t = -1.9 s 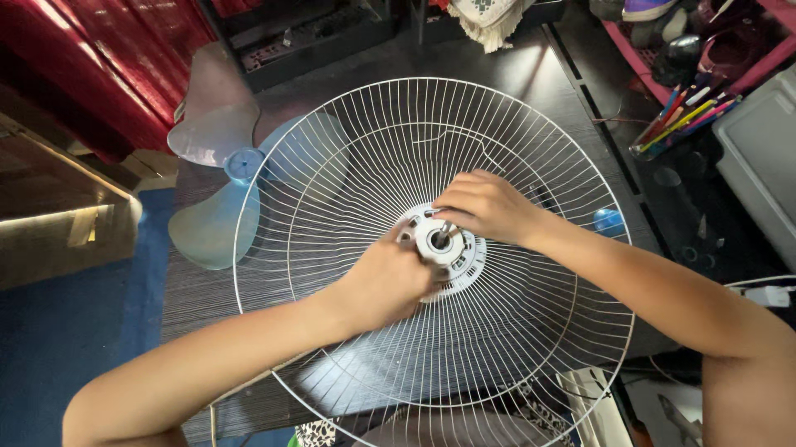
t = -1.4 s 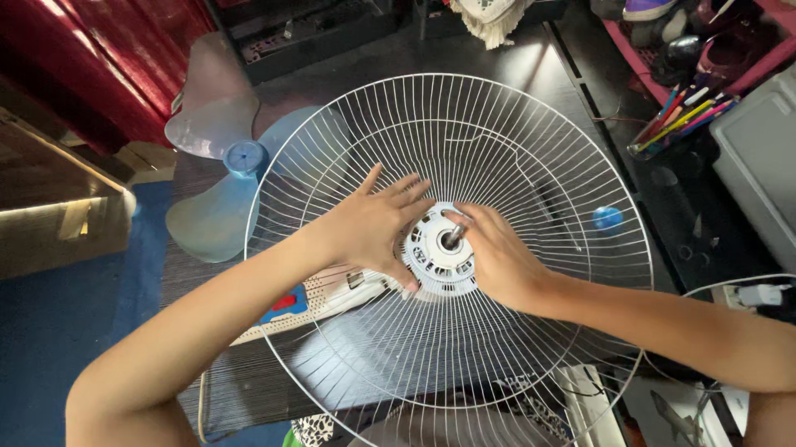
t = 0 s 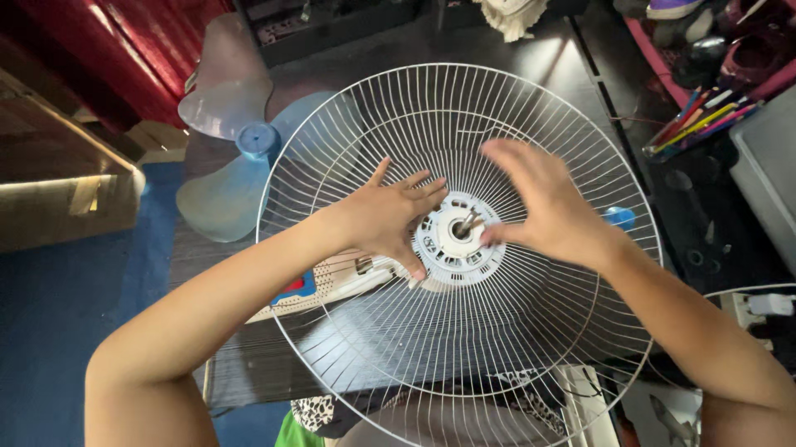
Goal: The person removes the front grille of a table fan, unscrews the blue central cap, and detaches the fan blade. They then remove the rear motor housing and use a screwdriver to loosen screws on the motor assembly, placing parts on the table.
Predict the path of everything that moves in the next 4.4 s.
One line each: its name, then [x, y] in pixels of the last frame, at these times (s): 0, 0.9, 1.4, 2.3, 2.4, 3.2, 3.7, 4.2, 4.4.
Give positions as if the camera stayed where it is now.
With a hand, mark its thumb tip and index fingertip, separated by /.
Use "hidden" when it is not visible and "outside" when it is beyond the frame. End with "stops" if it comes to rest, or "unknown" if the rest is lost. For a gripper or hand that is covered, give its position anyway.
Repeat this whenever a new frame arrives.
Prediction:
round white wire fan grille: [459, 245] [462, 245] [461, 241] [462, 243] [463, 244] [455, 249] [466, 160] [243, 131] [256, 148]
white plastic ring nut: [459, 231] [459, 231] [459, 231] [464, 227] [463, 226] [653, 263] [644, 266] [640, 275] [643, 265]
left hand: [412, 283]/[442, 192] [412, 284]/[440, 191] [412, 284]/[439, 190] [412, 288]/[441, 191] [412, 289]/[441, 192] [289, 231]/[306, 213] [234, 227]/[275, 192] [124, 219]/[147, 202] [145, 229]/[157, 212]
right hand: [484, 245]/[490, 149] [488, 217]/[494, 141] [496, 190]/[498, 138] [467, 272]/[449, 188] [464, 270]/[446, 188] [637, 267]/[691, 243] [621, 268]/[681, 255] [621, 275]/[679, 266] [622, 276]/[682, 267]

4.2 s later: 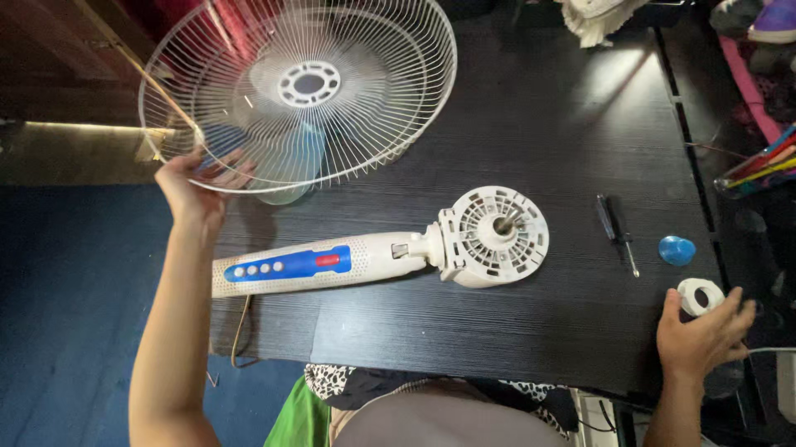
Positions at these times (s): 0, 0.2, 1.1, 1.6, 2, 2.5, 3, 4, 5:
round white wire fan grille: [307, 87] [315, 107] [325, 114] stops
black-handled screwdriver: [616, 228] [616, 228] [617, 202] [629, 209] [650, 175] [553, 217] [544, 219] [547, 227] [500, 197]
white fan body with motor and blue button panel: [373, 257] [373, 257] [373, 257] [369, 242] [372, 237] [380, 230] [377, 237] [375, 245] [382, 247]
left hand: [193, 156]/[213, 144] [208, 168]/[219, 155] [442, 247]/[431, 169] [498, 277]/[496, 177] [492, 276]/[512, 203] [493, 270]/[516, 212] [495, 272]/[517, 212] [523, 226]/[535, 209] [523, 201]/[534, 200]
right hand: [673, 294]/[743, 296] [674, 295]/[747, 297] [608, 215]/[627, 200] [631, 226]/[646, 207] [631, 181]/[635, 161] [546, 209]/[543, 192] [539, 212]/[531, 201] [548, 222]/[575, 171] outside

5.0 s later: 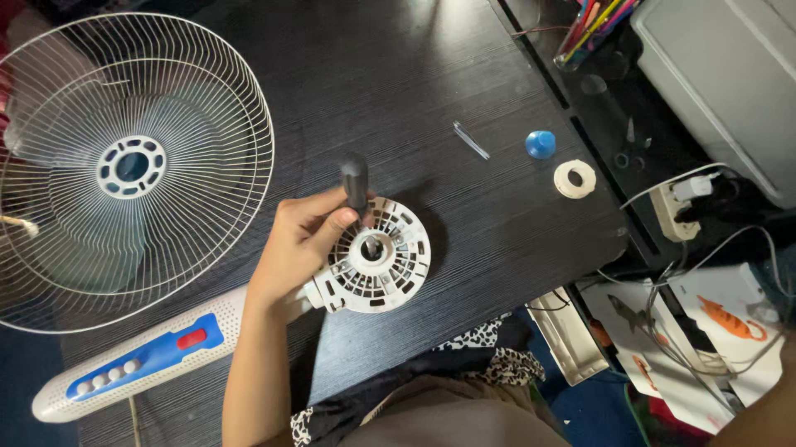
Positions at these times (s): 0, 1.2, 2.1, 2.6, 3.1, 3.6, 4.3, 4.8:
black-handled screwdriver: [357, 190] [355, 191] [376, 230] [374, 210] [381, 214] [378, 228] [390, 225] [368, 208]
left hand: [359, 210]/[373, 199] [346, 220]/[349, 229] [367, 248]/[372, 216] [374, 241]/[360, 211] [385, 241]/[387, 209] [385, 245]/[379, 211] [393, 253]/[389, 211] [371, 237]/[350, 207]
right hand: [780, 299]/[782, 308] [353, 206]/[369, 166] [380, 241]/[380, 211] [386, 225]/[397, 196] [388, 230]/[395, 188] [384, 246]/[385, 200] [417, 226]/[418, 198] [393, 226]/[383, 203]

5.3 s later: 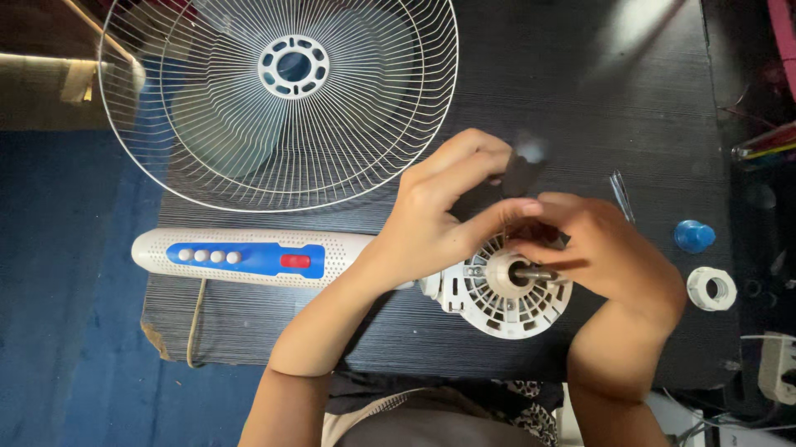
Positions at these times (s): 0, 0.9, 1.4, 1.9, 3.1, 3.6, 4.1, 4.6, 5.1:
black-handled screwdriver: [521, 178] [523, 186] [515, 237] [554, 266] [569, 253] [574, 249] [575, 249] [577, 251] [616, 261]
small metal screw: hidden hidden [612, 249] [618, 241] [636, 212] stops
left hand: [535, 211]/[518, 171] [534, 223]/[527, 178] [557, 262]/[560, 227] [574, 286]/[587, 260] [569, 281]/[576, 243] [577, 283]/[581, 237] [583, 280]/[585, 239] [583, 283]/[588, 238] [591, 290]/[602, 251]
right hand: [517, 246]/[517, 223] [527, 255]/[522, 233] [614, 248]/[620, 242] [621, 249]/[624, 242] [684, 201]/[690, 192] [664, 234]/[679, 225] [667, 240]/[680, 231] [666, 243]/[681, 234] [660, 305]/[665, 237]

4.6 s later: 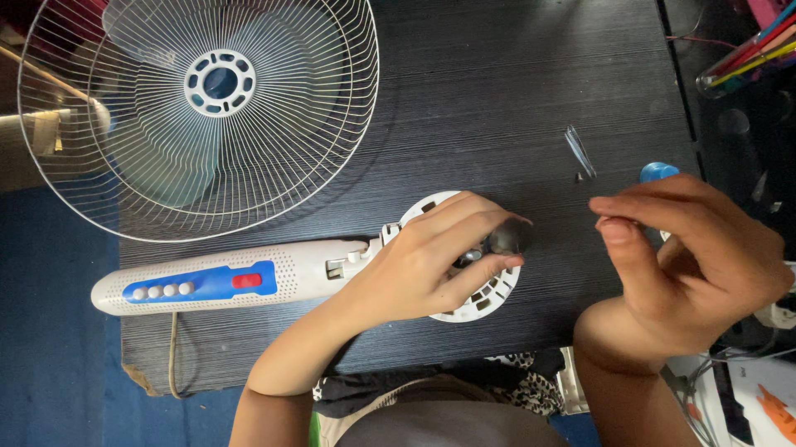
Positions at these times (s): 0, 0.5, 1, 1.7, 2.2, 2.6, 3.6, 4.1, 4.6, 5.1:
black-handled screwdriver: [506, 238] [543, 244] [529, 249] [531, 250] [528, 257] [523, 258] [528, 266] [528, 259] [529, 266] [494, 249]
left hand: [517, 272]/[515, 223] [531, 275]/[535, 232] [526, 270]/[539, 234] [519, 277]/[530, 236] [521, 275]/[532, 241] [517, 280]/[527, 241] [522, 283]/[528, 245] [517, 279]/[523, 240] [520, 281]/[525, 244] [526, 285]/[493, 243]
right hand: [597, 213]/[614, 199] [578, 292]/[583, 212] [569, 245]/[575, 245] [550, 249]/[554, 235] [548, 268]/[546, 248] [532, 282]/[539, 260] [542, 288]/[556, 261] [548, 296]/[549, 267] [545, 283]/[577, 240] [524, 318]/[541, 235]

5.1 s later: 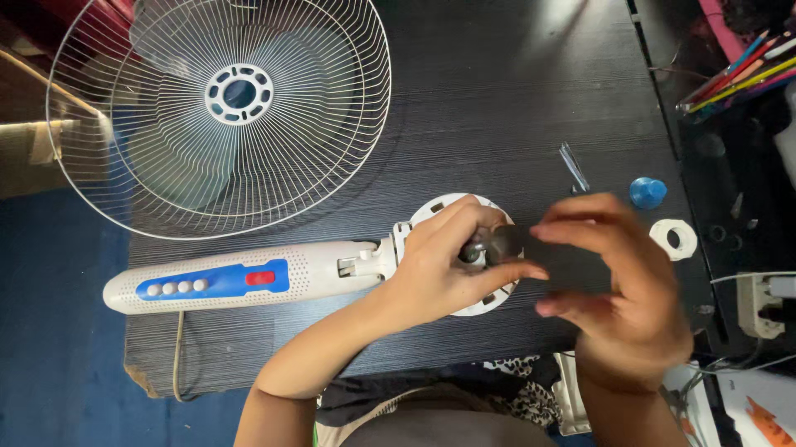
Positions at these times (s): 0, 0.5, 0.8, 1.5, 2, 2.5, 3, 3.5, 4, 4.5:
black-handled screwdriver: [501, 243] [397, 188] [419, 173] [429, 172] [427, 169] [430, 173] [420, 167] [467, 279] [480, 273] [498, 301]
small metal screw: hidden hidden hidden [491, 251] [534, 211] [571, 178] [568, 177] [548, 179] stops
left hand: [531, 277]/[501, 237] [450, 201]/[413, 177] [458, 186]/[429, 166] [466, 185]/[441, 164] [465, 185]/[440, 162] [467, 187]/[446, 163] [456, 179]/[435, 151] [475, 317]/[478, 269] [486, 313]/[488, 264] [496, 329]/[496, 279]
right hand: [530, 303]/[546, 228] [507, 256]/[496, 249] [508, 255]/[487, 250] [512, 258]/[516, 246] [552, 231]/[549, 211] [575, 191]/[584, 178] [577, 180]/[589, 170] [588, 223]/[607, 210] [690, 225]/[678, 222] [596, 300]/[604, 265]

